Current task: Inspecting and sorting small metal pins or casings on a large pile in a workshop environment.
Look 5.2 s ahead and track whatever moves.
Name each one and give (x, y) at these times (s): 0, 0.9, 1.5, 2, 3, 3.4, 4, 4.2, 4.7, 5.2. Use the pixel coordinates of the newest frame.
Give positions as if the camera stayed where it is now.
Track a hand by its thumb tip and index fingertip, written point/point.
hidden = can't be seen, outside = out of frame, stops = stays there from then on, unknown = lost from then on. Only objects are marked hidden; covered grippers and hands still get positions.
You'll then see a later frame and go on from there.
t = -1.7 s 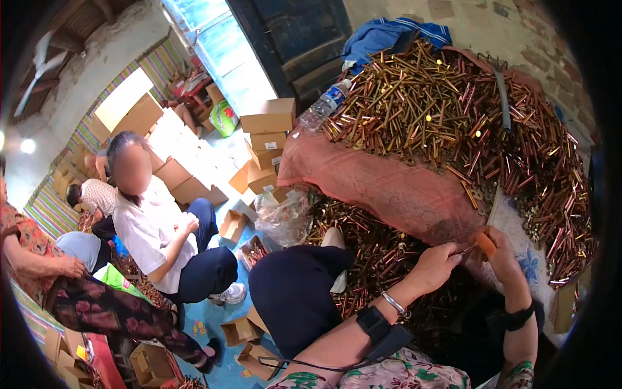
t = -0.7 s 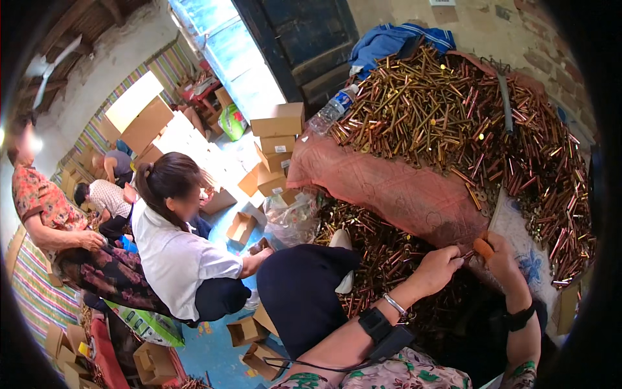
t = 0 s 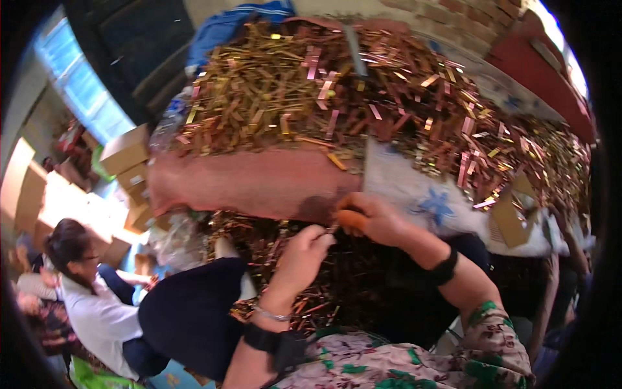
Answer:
assembled copper-colored anchor bolt: (331, 230) (334, 228) (327, 243) (334, 239) (271, 244) hidden hidden hidden hidden hidden
left hand: (330, 236)/(331, 244) (326, 239)/(332, 246) (308, 224)/(336, 240) (333, 245)/(337, 252) (293, 257)/(282, 244) (283, 216)/(265, 202) (181, 143)/(168, 133) (211, 139)/(199, 125) (214, 131)/(204, 116) (150, 142)/(143, 140)
right hand: (339, 216)/(338, 215) (341, 208)/(338, 215) (340, 211)/(339, 215) (335, 224)/(338, 226) (354, 235)/(351, 232) (359, 257)/(357, 252) (363, 260)/(364, 254) (367, 260)/(369, 256) (372, 263)/(372, 259) (369, 266)/(373, 262)

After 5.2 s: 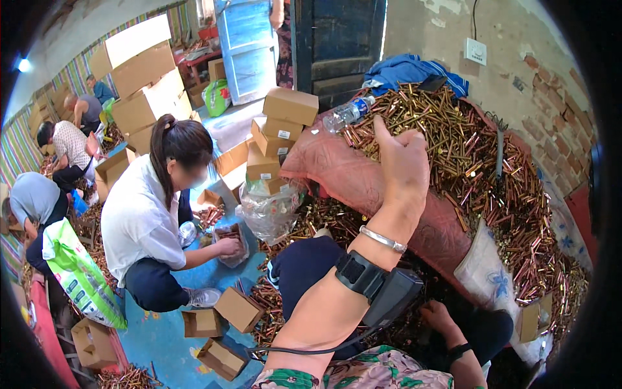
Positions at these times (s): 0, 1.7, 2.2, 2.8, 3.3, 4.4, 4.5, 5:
left hand: (420, 135)/(382, 120) (461, 157)/(437, 139) (431, 139)/(390, 124) (456, 160)/(432, 142) (467, 173)/(449, 153) (466, 174)/(453, 152) stops

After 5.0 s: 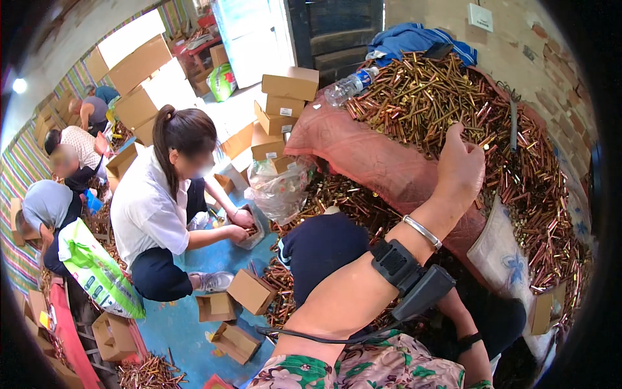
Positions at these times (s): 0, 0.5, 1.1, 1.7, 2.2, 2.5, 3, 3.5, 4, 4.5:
copper-colored metal sleeve: (481, 145) (463, 130) (486, 166) hidden hidden hidden hidden (456, 199) (451, 198) (456, 211)
left hand: (476, 149)/(461, 126) (474, 155)/(461, 132) (476, 162)/(462, 140) (479, 210)/(475, 198) (457, 198)/(455, 194) (453, 200)/(453, 199) (451, 199)/(453, 201) (453, 201)/(456, 203) (457, 205)/(453, 207) (456, 212)/(458, 217)
right hand: (431, 293)/(431, 288) (429, 295)/(431, 291) (430, 293)/(430, 288) (443, 286)/(443, 281) (478, 230)/(478, 226) (479, 198)/(478, 195) (466, 176)/(465, 169) (485, 205)/(486, 196) (476, 215)/(478, 210) (488, 210)/(489, 206)

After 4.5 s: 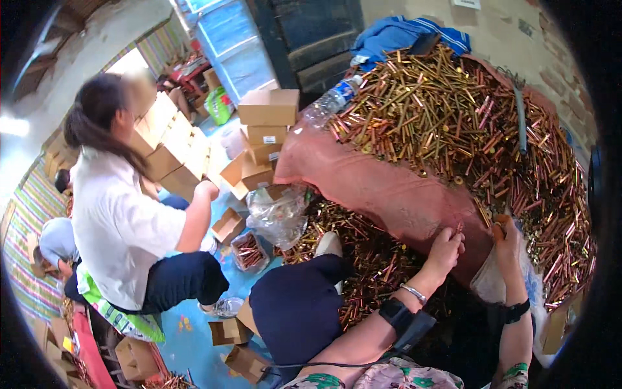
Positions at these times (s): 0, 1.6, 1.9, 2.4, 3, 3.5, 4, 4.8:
copper-colored metal sleeve: (459, 231) (451, 238) (448, 239) (451, 242) (445, 249) (385, 168) (310, 92) (313, 92)
large brown cardboard box: (128, 70) (128, 70) (128, 70) (128, 70) (128, 70) (128, 70) (317, 29) (319, 28)
left hand: (459, 233)/(461, 238) (454, 240)/(455, 247) (452, 241)/(453, 247) (456, 245)/(456, 250) (449, 253)/(450, 257) (423, 192)/(419, 192) (321, 93)/(304, 83) (320, 93)/(312, 85)
right hand: (496, 225)/(498, 220) (492, 229)/(492, 222) (491, 230)/(491, 224) (492, 233)/(492, 225) (487, 235)/(487, 227) (485, 234)/(485, 231) (485, 237)/(485, 231) (486, 240)/(484, 229)

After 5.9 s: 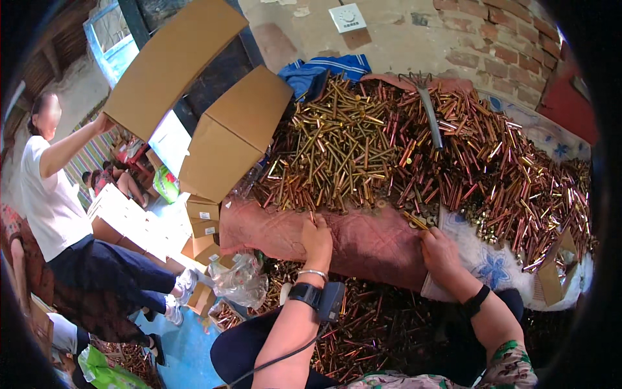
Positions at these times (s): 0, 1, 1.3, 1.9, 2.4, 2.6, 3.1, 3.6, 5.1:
copper-colored metal sleeve: (313, 219) (343, 255) (365, 248) (386, 251) (387, 252) (383, 245) (374, 240) (366, 238) (371, 246)
gold threaded bolt: (416, 222) (416, 222) (416, 222) (413, 221) (409, 223) (409, 224) (407, 225) (407, 225) (400, 237)
left hand: (320, 215)/(321, 220) (356, 251)/(357, 253) (371, 248)/(376, 248) (384, 243)/(392, 240) (388, 245)/(391, 244) (386, 244)/(389, 245) (376, 241)/(382, 244) (370, 241)/(376, 238) (368, 239)/(373, 240)
right hand: (426, 243)/(423, 236) (425, 232)/(424, 230) (428, 234)/(427, 229) (427, 229)/(426, 225) (427, 234)/(425, 227) (427, 232)/(423, 223) (419, 216)/(419, 210) (382, 181)/(383, 176) (407, 240)/(409, 232)

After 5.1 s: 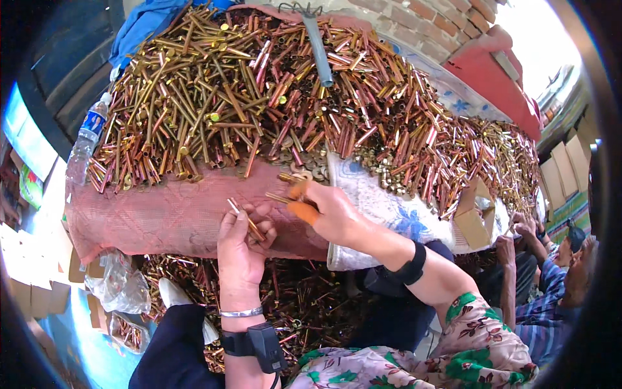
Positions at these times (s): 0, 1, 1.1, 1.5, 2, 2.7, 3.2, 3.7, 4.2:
copper-colored metal sleeve: (246, 220) (262, 209) (261, 210) (264, 212) (265, 219) (260, 220) (288, 223) (314, 225) (316, 223)
gold threaded bolt: (280, 198) (308, 203) (307, 203) (300, 202) (310, 206) (275, 228) (287, 221) (299, 213) (305, 211)
left hand: (240, 211)/(247, 210) (271, 210)/(274, 208) (269, 211)/(272, 208) (275, 213)/(277, 214) (255, 211)/(267, 208) (258, 215)/(267, 215) (309, 225)/(320, 217) (316, 226)/(323, 227) (316, 227)/(319, 229)
right hand: (294, 205)/(295, 193) (326, 201)/(325, 194) (327, 199)/(325, 193) (320, 193)/(311, 192) (329, 211)/(313, 194) (317, 254)/(308, 236) (317, 224)/(315, 205) (381, 191)/(378, 184) (337, 205)/(331, 193)

